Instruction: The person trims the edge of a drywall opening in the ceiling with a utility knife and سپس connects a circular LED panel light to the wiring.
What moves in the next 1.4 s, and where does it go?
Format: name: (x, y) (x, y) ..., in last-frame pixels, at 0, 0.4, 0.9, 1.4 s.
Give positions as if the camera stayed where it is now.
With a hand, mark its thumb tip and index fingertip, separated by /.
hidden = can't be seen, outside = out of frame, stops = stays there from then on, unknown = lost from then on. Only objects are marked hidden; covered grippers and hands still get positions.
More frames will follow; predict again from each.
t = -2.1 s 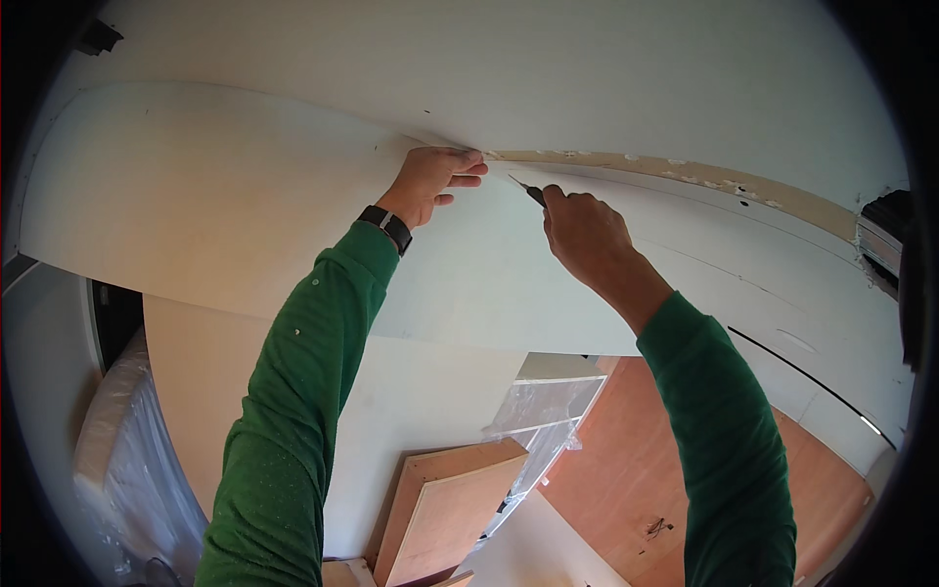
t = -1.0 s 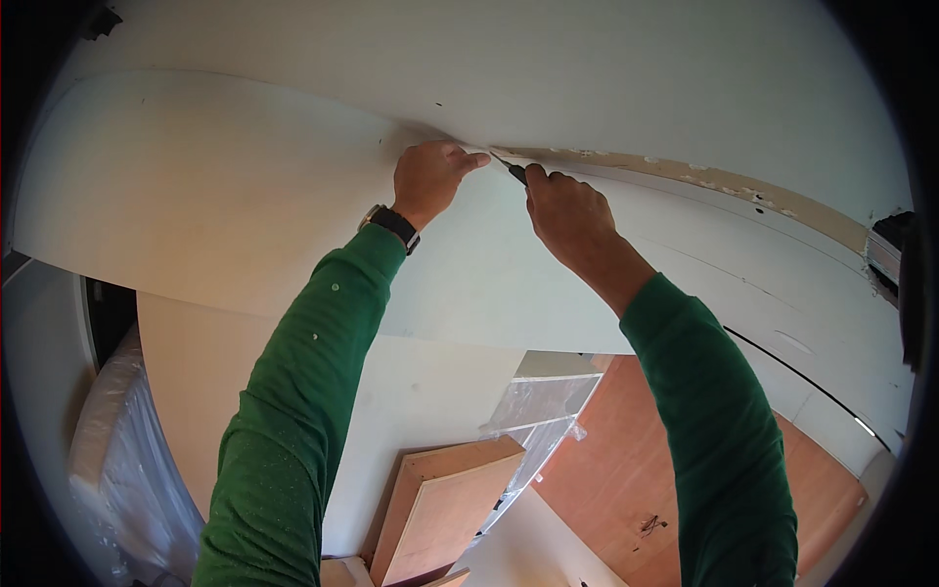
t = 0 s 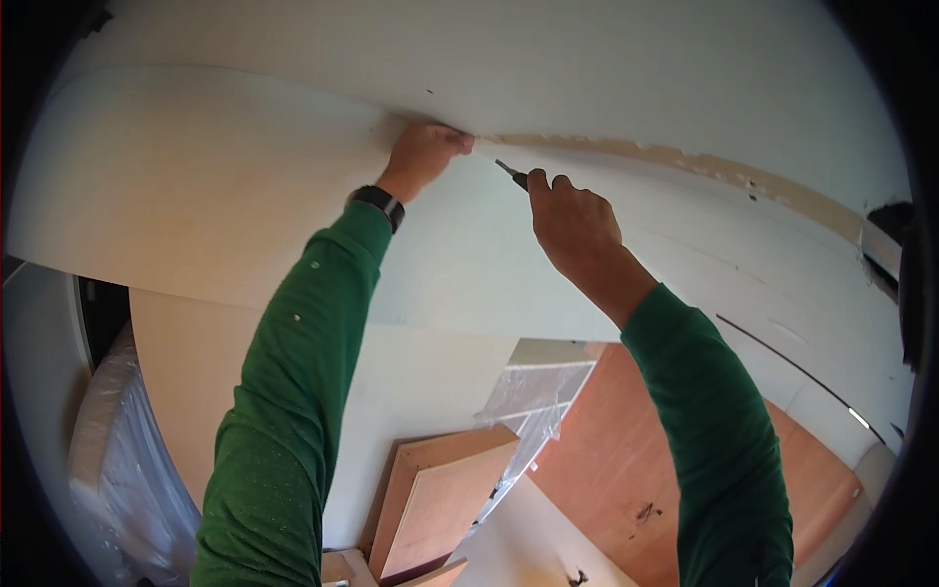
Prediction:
utility knife: (518, 178) (598, 377) (667, 552) outside
left hand: (468, 140)/(466, 142) (452, 125)/(459, 129) (476, 198)/(473, 205) (426, 177)/(417, 154)
right hand: (547, 207)/(551, 194) (610, 394)/(619, 386) (660, 558)/(665, 547) outside

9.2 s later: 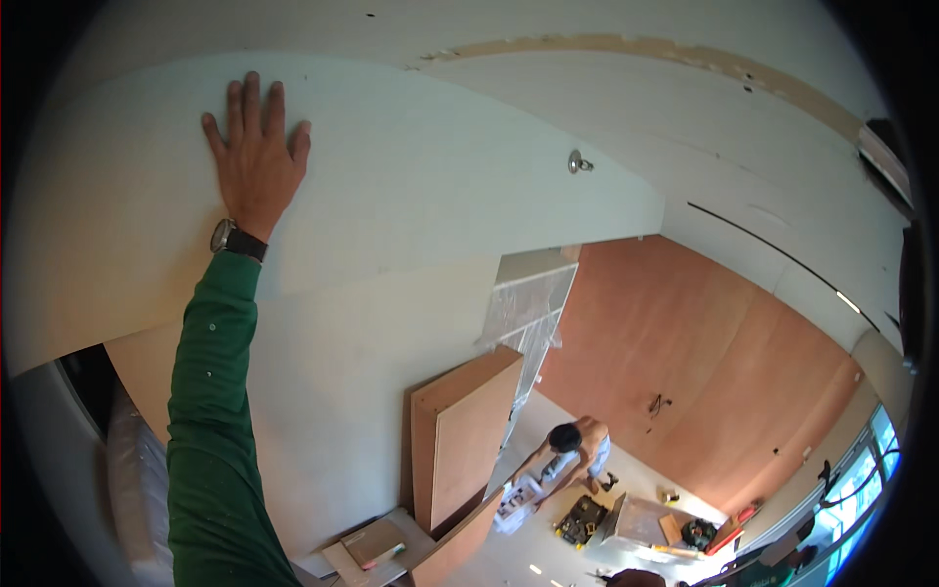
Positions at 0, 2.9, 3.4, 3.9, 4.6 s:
utility knife: hidden (423, 426) (419, 318) (451, 329) (498, 90)
right hand: outside (415, 437)/(418, 427) (409, 340)/(418, 330) (438, 343)/(443, 309) (510, 111)/(517, 96)

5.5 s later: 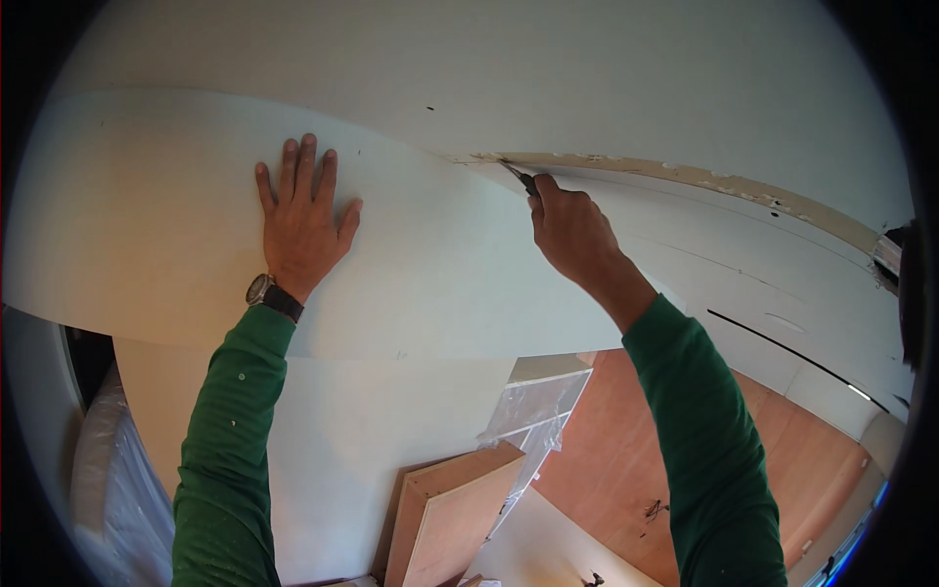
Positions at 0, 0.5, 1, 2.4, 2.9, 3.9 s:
utility knife: (525, 181) (516, 181) (523, 182) (520, 182) (507, 183) (495, 182)
left hand: (351, 198)/(331, 155) (480, 182)/(471, 182) (498, 171)/(485, 174) (474, 168)/(468, 174) (461, 210)/(453, 218) (421, 192)/(404, 199)
right hand: (546, 214)/(548, 200) (536, 212)/(543, 200) (547, 210)/(550, 196) (544, 213)/(545, 198) (527, 211)/(531, 196) (512, 209)/(517, 193)

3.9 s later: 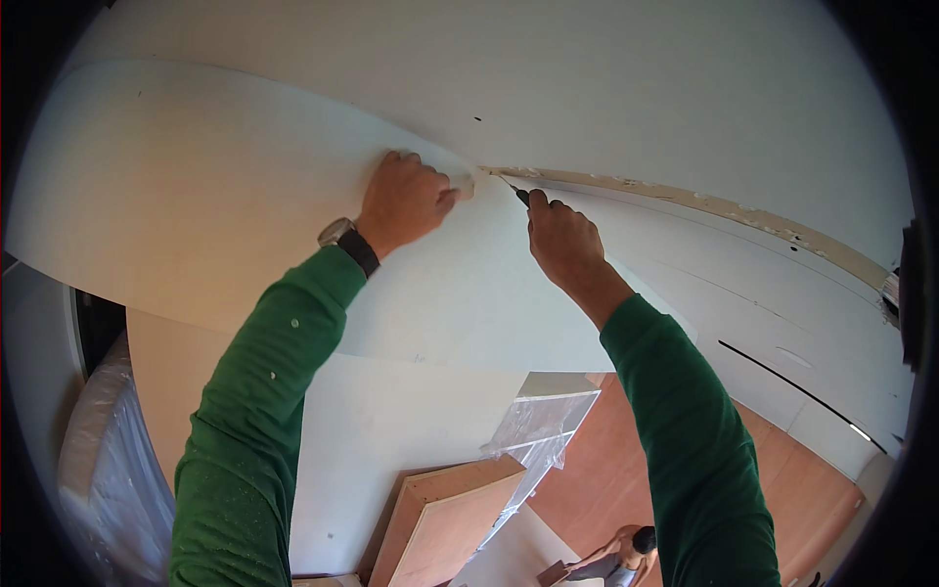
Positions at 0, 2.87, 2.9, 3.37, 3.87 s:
utility knife: (522, 195) outside outside outside outside
right hand: (537, 223)/(543, 207) outside outside outside unknown

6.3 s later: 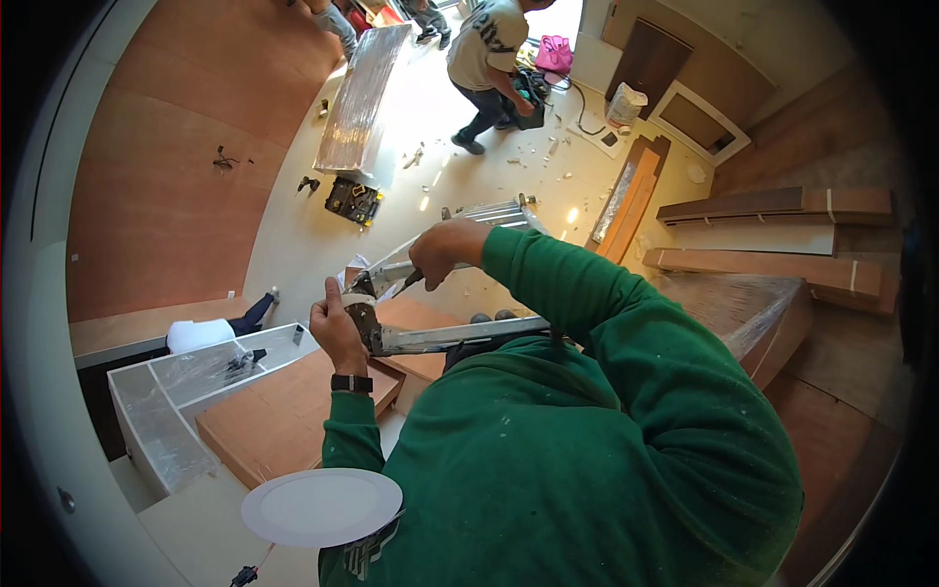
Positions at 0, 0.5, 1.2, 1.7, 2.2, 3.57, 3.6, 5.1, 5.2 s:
left hand: (328, 280)/(339, 304) (340, 285)/(338, 304) (334, 287)/(348, 304) (343, 289)/(354, 301) (343, 286)/(353, 299) (284, 335)/(291, 330) (257, 344)/(267, 339) unknown
right hand: (434, 290)/(439, 278) (435, 291)/(441, 279) (438, 289)/(444, 275) (440, 289)/(449, 271) (441, 287)/(448, 269) (414, 262)/(420, 255) (414, 251)/(424, 245) unknown

